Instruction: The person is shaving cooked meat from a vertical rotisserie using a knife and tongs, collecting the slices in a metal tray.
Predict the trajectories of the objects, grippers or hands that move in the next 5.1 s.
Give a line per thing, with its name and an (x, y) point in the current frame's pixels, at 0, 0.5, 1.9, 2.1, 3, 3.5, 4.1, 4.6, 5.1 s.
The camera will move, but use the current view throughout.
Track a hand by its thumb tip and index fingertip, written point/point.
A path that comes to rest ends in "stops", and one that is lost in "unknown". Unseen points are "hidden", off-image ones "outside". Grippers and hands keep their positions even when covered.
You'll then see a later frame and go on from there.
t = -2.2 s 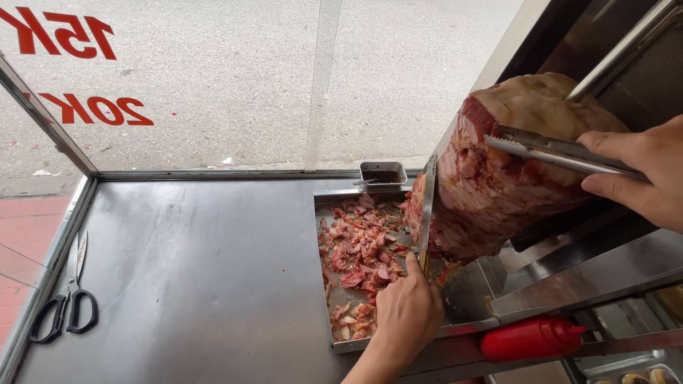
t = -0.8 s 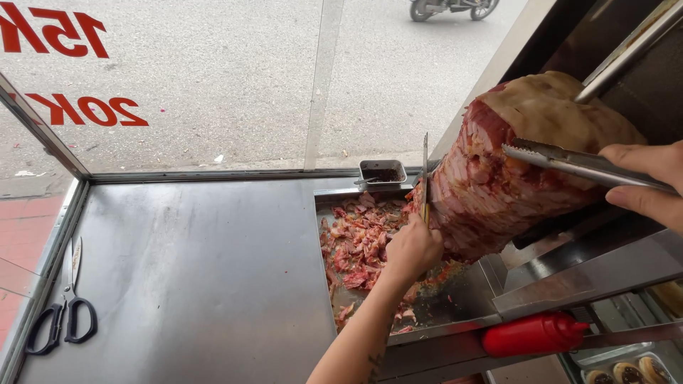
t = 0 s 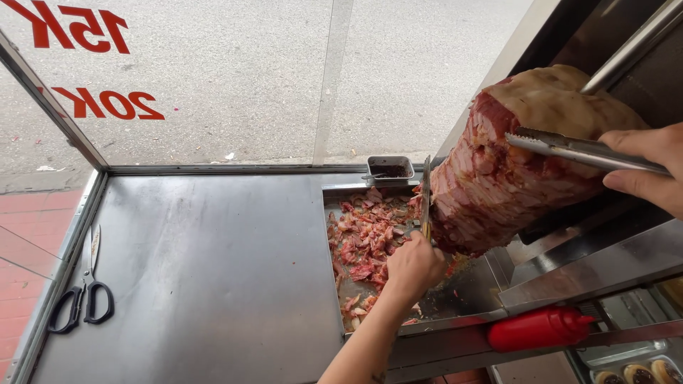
long knife with yellow handle: (426, 205) (414, 241) (465, 130) (463, 130) (455, 127) (460, 114) (458, 168) (460, 166) (460, 154)
metal tongs: (582, 150) (600, 130) (541, 109) (539, 109) (530, 112) (538, 115) (542, 120) stops
left hand: (429, 255)/(418, 256) (417, 284)/(405, 272) (461, 204)/(443, 192) (459, 201)/(443, 188) (459, 193)/(444, 189) (467, 179)/(452, 187) (461, 234)/(439, 210) (465, 237)/(437, 211) (467, 221)/(443, 208)
right hand: (611, 184)/(590, 170) (629, 170)/(605, 143) (556, 121)/(564, 98) (552, 120)/(562, 99) (547, 125)/(560, 103) (551, 129)/(565, 105) (556, 135)/(569, 110) stops

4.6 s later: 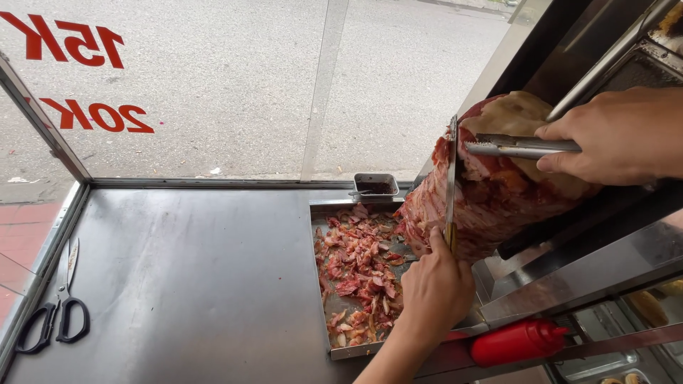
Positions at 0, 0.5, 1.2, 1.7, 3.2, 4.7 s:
long knife with yellow handle: (451, 187) (452, 175) (438, 222) (430, 222) (426, 233) (415, 210)
metal tongs: (528, 147) (532, 146) (533, 149) (535, 153) (549, 165) (547, 164)
left hand: (456, 257)/(429, 230) (458, 241)/(435, 227) (443, 290)/(419, 263) (437, 282)/(414, 264) (429, 291)/(412, 276) (416, 256)/(408, 262)
right hand: (544, 161)/(555, 135) (548, 163)/(556, 137) (550, 167)/(556, 138) (552, 172)/(558, 144) (574, 192)/(563, 157) (564, 190)/(564, 151)

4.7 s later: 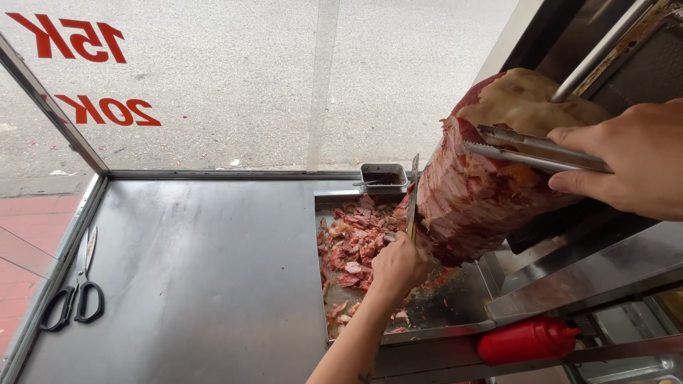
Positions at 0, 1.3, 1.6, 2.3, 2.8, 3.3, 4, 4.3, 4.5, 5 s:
long knife with yellow handle: (413, 203) (398, 234) (374, 296) (302, 258) (295, 260) (314, 268) (393, 149) (407, 136) (414, 141) (420, 127)
metal tongs: (542, 151) (543, 162) (533, 161) (386, 250) (383, 258) (379, 295) (521, 126) (492, 98) (495, 98) (491, 102)
meat stack on rotisserie spit: (499, 169) (499, 169) (499, 169) (499, 169) (499, 169) (499, 169) (475, 164) (481, 150) (480, 154) (478, 157)
left hand: (413, 250)/(406, 256) (400, 276)/(392, 278) (366, 336)/(358, 328) (284, 313)/(293, 308) (271, 313)/(281, 308) (294, 319)/(304, 316) (382, 225)/(376, 198) (402, 212)/(387, 196) (404, 225)/(386, 193) (419, 200)/(409, 196)
right hand: (559, 178)/(562, 136) (565, 193)/(570, 147) (553, 198)/(568, 141) (380, 270)/(385, 278) (380, 258)/(373, 266) (386, 281)/(362, 293) (535, 150)/(548, 117) (507, 112)/(528, 90) (507, 109)/(525, 88) (504, 109)/(522, 92)

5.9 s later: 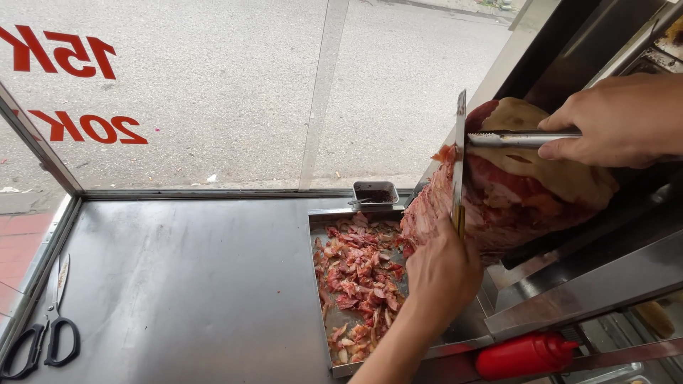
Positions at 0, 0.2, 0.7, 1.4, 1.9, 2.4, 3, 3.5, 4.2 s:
long knife with yellow handle: (459, 165) (454, 172) (457, 164) (449, 206) (451, 180) (453, 169) (446, 208) (438, 231) (448, 207)
metal tongs: (528, 139) (529, 138) (534, 141) (537, 146) (538, 150) (545, 154) (546, 160) (546, 163) (551, 171)
left hand: (467, 234)/(452, 233) (460, 243)/(442, 232) (467, 229)/(452, 232) (457, 281)/(440, 268) (460, 245)/(446, 245) (460, 225)/(450, 233) (453, 278)/(433, 261) (442, 308)/(416, 276) (467, 283)/(432, 254)
right hand: (546, 149)/(555, 131) (548, 149)/(555, 132) (556, 153)/(563, 134) (556, 161)/(561, 138) (554, 165)/(562, 138) (561, 171)/(571, 145) (565, 176)/(572, 147) (569, 184)/(573, 156) (570, 191)/(579, 160)

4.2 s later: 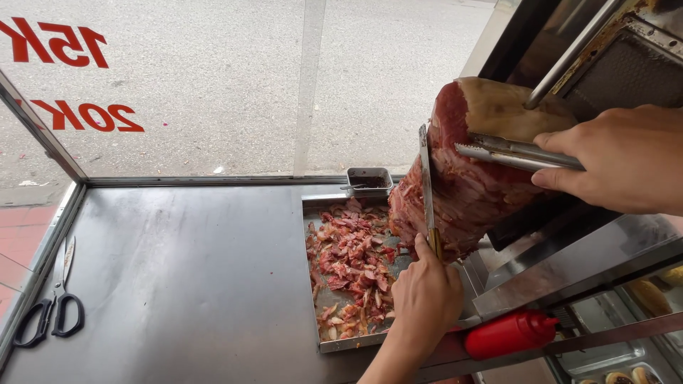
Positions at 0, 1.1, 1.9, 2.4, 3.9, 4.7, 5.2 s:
long knife with yellow handle: (428, 194) (428, 171) (418, 190) (415, 197) (385, 258) (419, 193) (433, 189)
metal tongs: (525, 156) (532, 157) (536, 161) (545, 164) (533, 178) (534, 167) (499, 140)
left hand: (444, 268)/(413, 241) (439, 226)/(423, 232) (423, 243)/(412, 251) (420, 248)/(412, 255) (387, 303)/(373, 305) (429, 257)/(415, 255) (447, 268)/(422, 244)
right hand: (542, 174)/(554, 144) (554, 179)/(559, 145) (558, 184)/(559, 149) (566, 190)/(555, 171) (555, 207)/(557, 167) (567, 184)/(555, 160) (524, 150)/(526, 126)

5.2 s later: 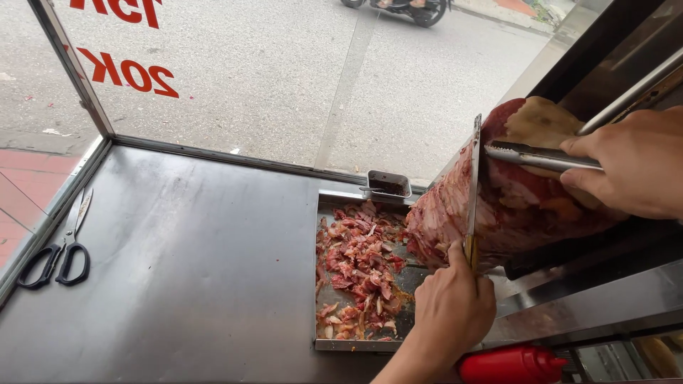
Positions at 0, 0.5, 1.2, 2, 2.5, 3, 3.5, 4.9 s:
long knife with yellow handle: (473, 197) (467, 170) (461, 212) (455, 217) (452, 201) (452, 197) (440, 224) (422, 228)
metal tongs: (546, 159) (543, 155) (542, 159) (545, 168) (547, 169) (550, 172) (552, 173) (562, 184)
left hand: (477, 277)/(452, 250) (473, 241)/(458, 238) (461, 287)/(433, 253) (450, 289)/(426, 258) (452, 261)/(432, 251) (447, 254)/(432, 251) (431, 288)/(417, 275) (418, 285)/(407, 284)
right hand: (573, 172)/(577, 149) (569, 171)/(571, 145) (559, 175)/(569, 152) (561, 187)/(571, 162) (563, 190)/(574, 161) (568, 194)/(576, 164) (568, 195)/(577, 163) (582, 213)/(570, 181)

